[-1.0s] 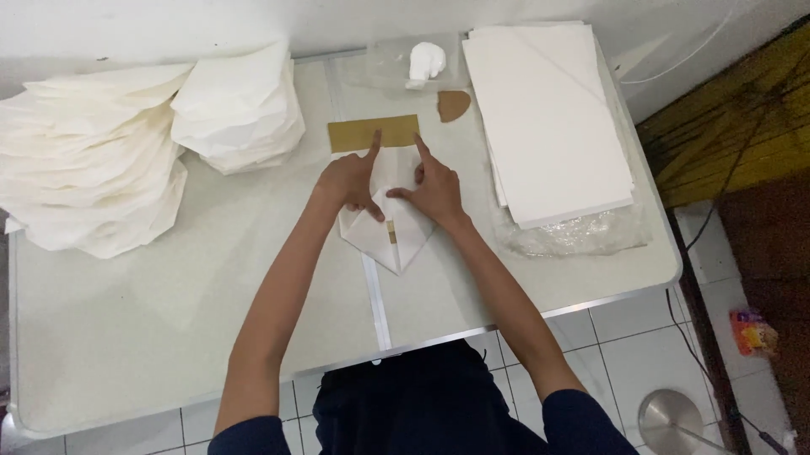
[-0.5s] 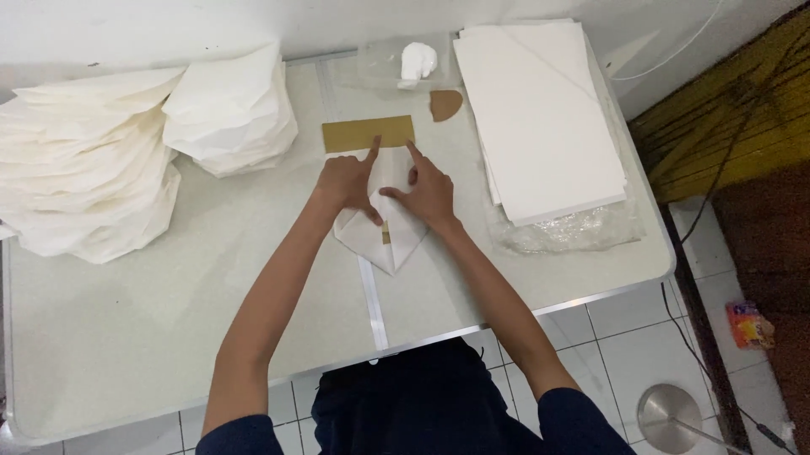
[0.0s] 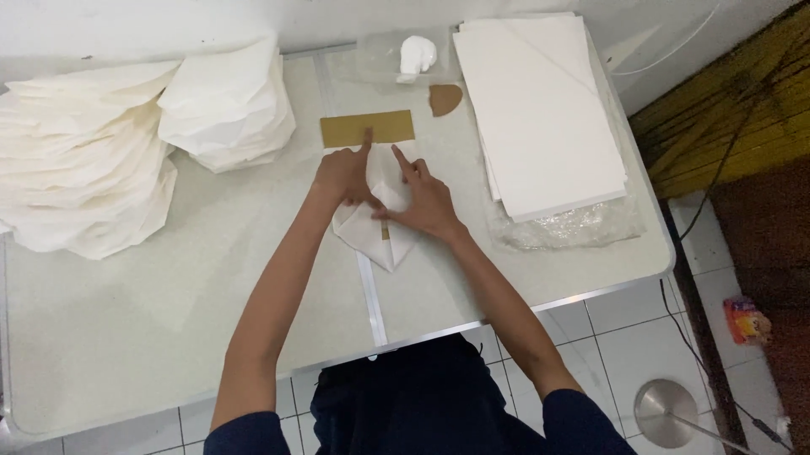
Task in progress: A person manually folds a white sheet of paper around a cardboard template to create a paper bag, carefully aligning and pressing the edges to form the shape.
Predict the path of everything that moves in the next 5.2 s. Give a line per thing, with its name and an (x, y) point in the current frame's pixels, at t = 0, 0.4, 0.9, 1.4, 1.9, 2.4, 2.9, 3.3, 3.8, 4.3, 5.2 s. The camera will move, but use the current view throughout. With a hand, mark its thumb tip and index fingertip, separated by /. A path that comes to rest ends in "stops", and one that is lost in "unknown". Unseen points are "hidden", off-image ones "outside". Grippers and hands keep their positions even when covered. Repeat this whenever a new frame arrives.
white folded paper bag: (377, 200) (376, 198) (377, 198) (381, 194) (379, 185) (379, 183) (373, 196) stops
tan cardboard template: (367, 129) (367, 129) (366, 128) (362, 126) (366, 115) (372, 111) (368, 124) stops
left hand: (384, 217)/(372, 137) (387, 221)/(373, 141) (389, 214)/(367, 141) (390, 205)/(369, 137) (389, 183)/(366, 126) (364, 191)/(358, 171) (358, 210)/(357, 196) (363, 213)/(363, 188) (368, 211)/(367, 191) (368, 209)/(370, 193) (378, 234)/(381, 217)
right hand: (372, 213)/(393, 148) (365, 259)/(378, 174) (377, 234)/(402, 165) (393, 192)/(417, 136) (400, 186)/(413, 140) (405, 191)/(398, 163) (397, 204)/(398, 161) (398, 200)/(394, 160) (398, 204)/(390, 166) (395, 203)/(396, 162) (393, 218)/(393, 176)

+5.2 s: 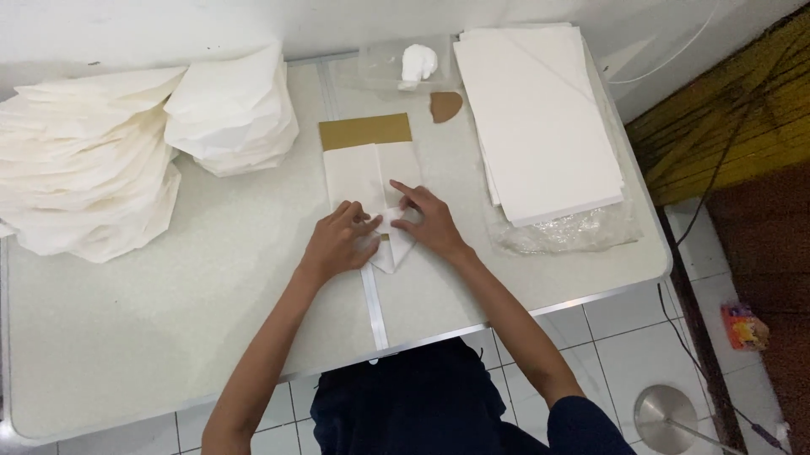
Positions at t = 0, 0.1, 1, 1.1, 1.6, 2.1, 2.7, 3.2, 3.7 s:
white folded paper bag: (377, 200) (378, 199) (374, 199) (374, 198) (374, 193) (377, 193) (374, 190) (375, 190) (368, 186)
tan cardboard template: (364, 131) (366, 131) (364, 132) (363, 132) (364, 132) (368, 131) (360, 129) (360, 128) (345, 126)
left hand: (379, 239)/(381, 223) (380, 233)/(382, 221) (393, 270)/(390, 265) (392, 269)/(391, 267) (385, 233)/(385, 231) (388, 225)/(375, 205) (386, 232)/(386, 205) (381, 239)/(394, 211) (389, 231)/(382, 200)
right hand: (393, 224)/(393, 183) (392, 222)/(390, 183) (382, 232)/(380, 194) (383, 232)/(382, 199) (386, 254)/(391, 191) (398, 233)/(394, 191) (401, 228)/(398, 193) (404, 236)/(403, 191) (405, 215)/(438, 168)

